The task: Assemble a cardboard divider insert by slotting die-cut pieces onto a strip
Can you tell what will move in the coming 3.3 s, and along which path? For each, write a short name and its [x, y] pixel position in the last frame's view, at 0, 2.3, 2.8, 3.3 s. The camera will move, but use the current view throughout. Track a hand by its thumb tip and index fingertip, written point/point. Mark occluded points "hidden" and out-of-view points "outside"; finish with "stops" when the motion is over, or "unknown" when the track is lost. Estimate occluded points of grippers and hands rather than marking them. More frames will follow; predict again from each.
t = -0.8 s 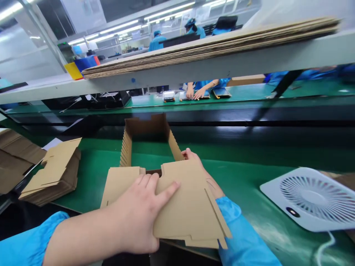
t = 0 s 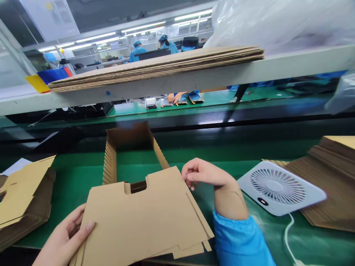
bunch of die-cut cardboard sheets: [143, 220] [141, 188] [143, 188] [143, 188]
left hand: [94, 219]/[95, 207] [104, 168]/[114, 170] unknown
right hand: [184, 180]/[186, 183] [185, 163]/[178, 168] [190, 169]/[184, 177] [181, 158]/[178, 172]

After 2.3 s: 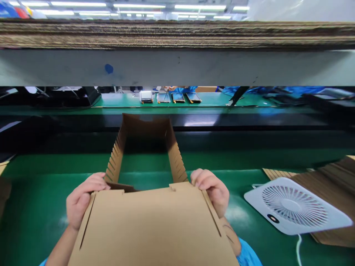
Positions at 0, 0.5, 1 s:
right hand: [216, 189]/[200, 191] [226, 199]/[210, 205] [198, 174]/[191, 189]

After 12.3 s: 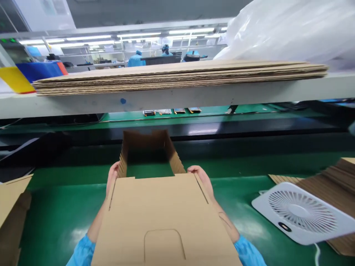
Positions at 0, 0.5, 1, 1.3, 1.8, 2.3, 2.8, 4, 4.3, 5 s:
notched cardboard divider sheet: [161, 209] [162, 212] [163, 215] [163, 206] [163, 173] [159, 185] [153, 189] [159, 194] stops
right hand: [195, 170]/[189, 172] [201, 172]/[197, 176] [206, 184]/[200, 181] [194, 177]/[192, 180] [195, 179]/[196, 180] [195, 184]/[197, 184] [199, 182]/[198, 178] [200, 179]/[197, 188] [209, 194]/[198, 189] [197, 186]/[197, 188]

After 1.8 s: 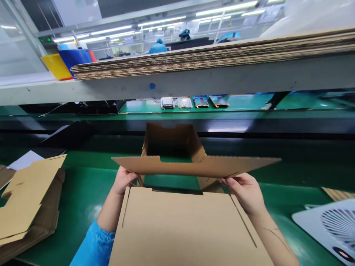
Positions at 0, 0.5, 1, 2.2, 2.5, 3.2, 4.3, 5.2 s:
bunch of die-cut cardboard sheets: [183, 231] [183, 231] [183, 231] [183, 231] [183, 231] [183, 231] [183, 231] [189, 223]
notched cardboard divider sheet: [186, 168] [181, 179] [181, 181] [181, 185] [182, 194] stops
notched cardboard divider sheet: hidden hidden hidden hidden hidden [190, 214] [188, 171] hidden
left hand: [136, 174]/[138, 172] [131, 177]/[133, 174] [128, 174]/[128, 168] [131, 173]/[138, 180] [123, 187]/[135, 177] [134, 182]/[135, 180] [136, 175]/[138, 169] [141, 168]/[138, 164]
right hand: [224, 178]/[223, 179] [223, 184]/[224, 184] [229, 182]/[227, 177] [230, 178]/[225, 189] [242, 197]/[226, 189] [225, 185]/[224, 188] [220, 182]/[221, 181] [219, 175]/[220, 168]

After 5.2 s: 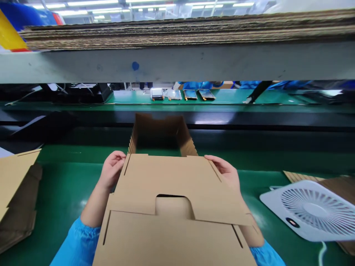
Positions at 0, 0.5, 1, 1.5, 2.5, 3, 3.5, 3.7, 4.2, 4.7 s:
bunch of die-cut cardboard sheets: [173, 214] [180, 221] [173, 236] stops
notched cardboard divider sheet: hidden hidden [164, 179] [163, 179] [162, 181] [164, 182] [165, 178] [166, 174] [165, 168] [163, 173]
left hand: [126, 161]/[124, 158] [125, 159]/[123, 163] [124, 159]/[123, 164] [113, 176]/[121, 173] [110, 180]/[114, 181] [125, 181]/[121, 179] unknown
right hand: [204, 166]/[205, 159] [221, 181]/[225, 180] [224, 173]/[214, 174] [221, 184]/[211, 186] [222, 189]/[220, 190] [200, 185]/[201, 184] [197, 184]/[200, 186] [203, 178]/[206, 181] [218, 178]/[217, 178] [214, 182]/[214, 184]

